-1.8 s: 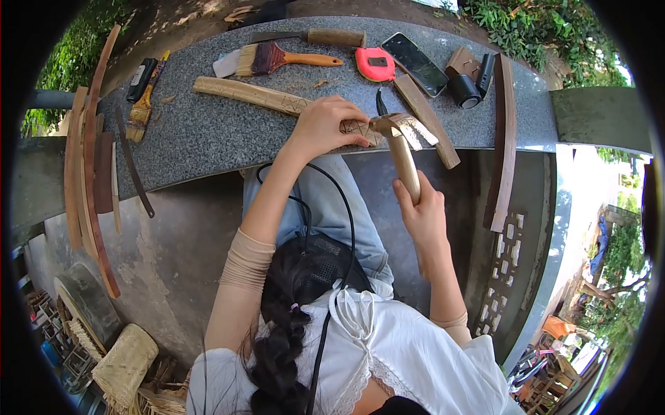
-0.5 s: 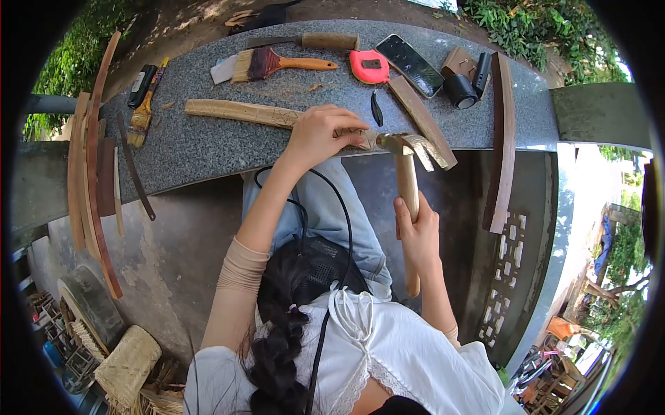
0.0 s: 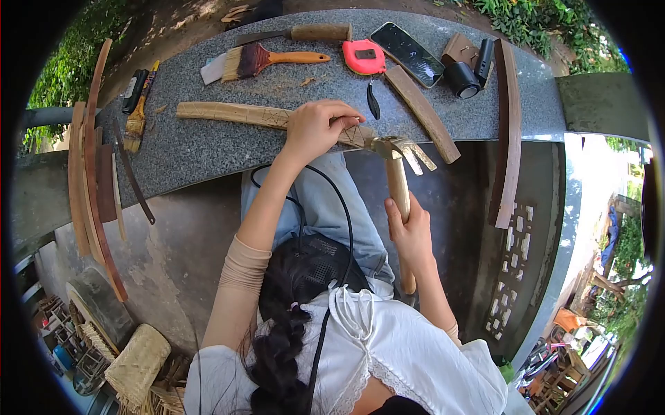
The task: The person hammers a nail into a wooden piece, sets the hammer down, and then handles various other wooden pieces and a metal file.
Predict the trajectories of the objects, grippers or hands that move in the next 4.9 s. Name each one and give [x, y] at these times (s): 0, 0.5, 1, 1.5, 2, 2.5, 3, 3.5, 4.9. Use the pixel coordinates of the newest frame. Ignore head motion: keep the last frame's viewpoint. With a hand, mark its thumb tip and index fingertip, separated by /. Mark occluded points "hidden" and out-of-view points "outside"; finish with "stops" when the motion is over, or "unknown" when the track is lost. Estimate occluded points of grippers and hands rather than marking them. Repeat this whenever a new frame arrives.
claw hammer with wooden handle: [396, 178] [396, 179] [397, 179] [418, 148] [416, 147] [418, 146] [417, 146] [393, 155] [392, 158]
left hand: [357, 120]/[358, 118] [355, 119]/[356, 121] [357, 120]/[357, 121] [356, 121]/[357, 122] [356, 123]/[357, 121] [354, 120]/[356, 121] [357, 122]/[357, 121] [353, 123]/[354, 120] [346, 152]/[349, 125]
right hand: [385, 199]/[391, 203] [384, 200]/[390, 204] [385, 199]/[390, 206] [406, 170]/[409, 181] [404, 170]/[409, 184] [405, 170]/[412, 183] [400, 171]/[407, 181] [384, 179]/[396, 189] [384, 183]/[395, 188]

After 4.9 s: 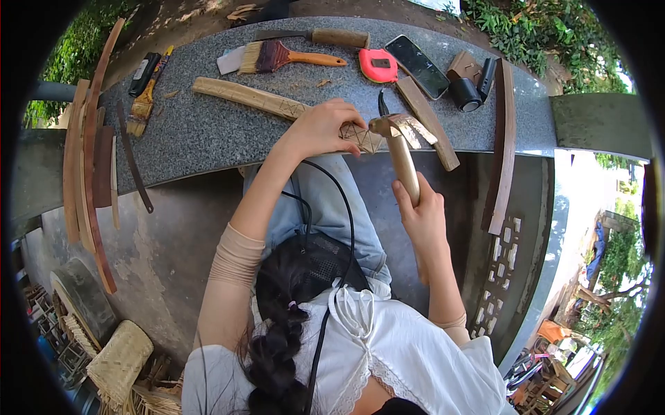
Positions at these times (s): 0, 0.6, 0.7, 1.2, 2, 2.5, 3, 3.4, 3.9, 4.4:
claw hammer with wooden handle: [402, 161] [412, 158] [403, 160] [432, 158] [413, 183] [390, 191] [391, 179] stops
long light wooden strip with cross marks: [286, 107] [287, 107] [287, 106] [288, 106] [290, 112] [278, 118] [261, 122] stops
left hand: [358, 153]/[361, 128] [357, 152]/[360, 127] [357, 152]/[360, 128] [358, 151]/[361, 128] [370, 145]/[368, 129] [353, 118]/[347, 113] [335, 104]/[336, 97] [341, 119]/[339, 118] [338, 120]/[340, 117] [334, 121]/[341, 118]
right hand: [394, 183]/[402, 190] [398, 178]/[403, 185] [396, 180]/[405, 189] [411, 176]/[416, 184] [400, 205]/[404, 211] [382, 211]/[386, 214] [382, 195]/[385, 205] stops

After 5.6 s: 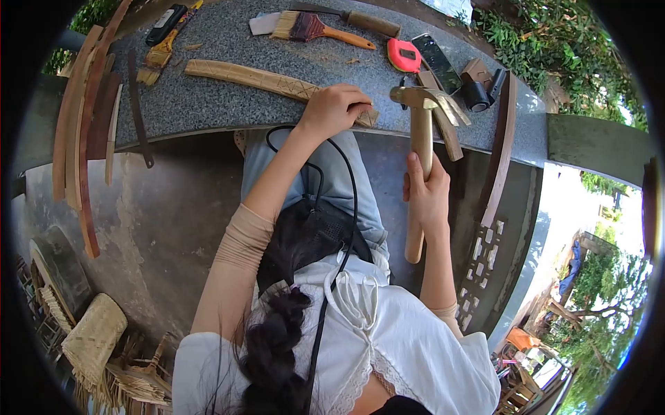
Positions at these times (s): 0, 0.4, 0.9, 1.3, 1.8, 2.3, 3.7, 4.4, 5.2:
claw hammer with wooden handle: [421, 138] [406, 137] [413, 137] [420, 137] [397, 137] [415, 146] [420, 133] [410, 138] [399, 139]
left hand: [367, 107]/[367, 103] [364, 107]/[366, 102] [364, 107]/[366, 102] [363, 106]/[366, 103] [363, 105]/[366, 103] [364, 102]/[366, 98] [355, 101]/[367, 98] [361, 104]/[366, 101] [356, 100]/[365, 97]
right hand: [410, 151]/[410, 169] [394, 153]/[399, 166] [401, 155]/[406, 167] [402, 153]/[406, 164] [387, 156]/[395, 166] [402, 163]/[405, 175] [405, 149]/[406, 160] [394, 153]/[395, 163] [387, 157]/[391, 172]

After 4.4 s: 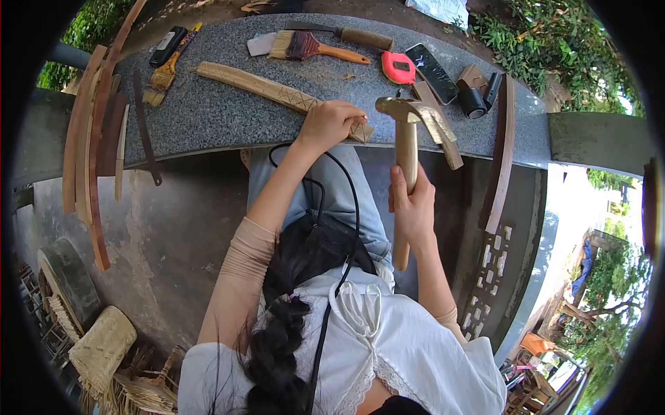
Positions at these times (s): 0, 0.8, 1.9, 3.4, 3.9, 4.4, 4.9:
claw hammer with wooden handle: [406, 149] [396, 151] [409, 160] [391, 154] [401, 162] [391, 170] [393, 170]
right hand: [390, 166]/[393, 176] [385, 170]/[390, 184] [400, 175]/[398, 190] [382, 172]/[393, 185] [389, 181]/[396, 193] [382, 184]/[387, 196] [384, 183]/[388, 197]

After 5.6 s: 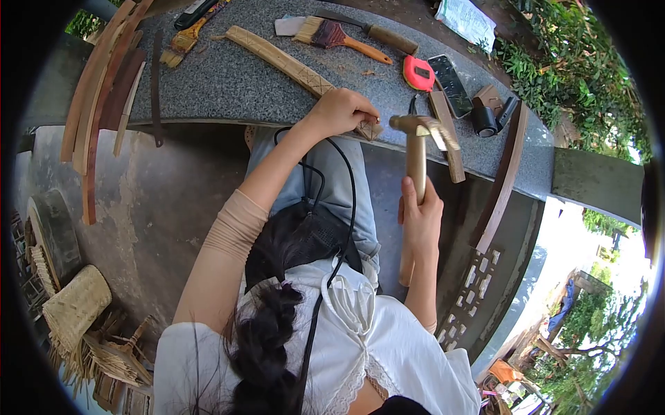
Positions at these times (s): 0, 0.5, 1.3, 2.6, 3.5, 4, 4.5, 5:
claw hammer with wooden handle: [416, 162] [410, 158] [407, 160] [402, 164] [401, 169] [420, 160] [397, 161] [420, 156]
right hand: [403, 175]/[403, 192] [394, 172]/[396, 186] [394, 177]/[401, 191] [390, 181]/[394, 192] [389, 180]/[387, 191] [402, 176]/[401, 191] [388, 177]/[394, 188] [401, 172]/[403, 185]

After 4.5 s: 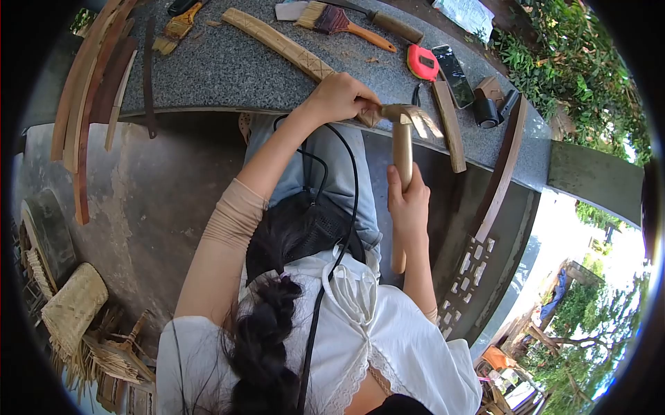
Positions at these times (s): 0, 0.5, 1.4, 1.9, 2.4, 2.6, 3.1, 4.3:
claw hammer with wooden handle: [402, 150] [427, 147] [405, 146] [429, 148] [408, 146] [419, 150] [404, 159] [395, 159]
right hand: [393, 167]/[399, 178] [407, 163]/[409, 176] [390, 164]/[400, 172] [402, 162]/[407, 169] [394, 162]/[402, 170] [395, 165]/[404, 171] [393, 174]/[396, 180] [384, 173]/[387, 180]

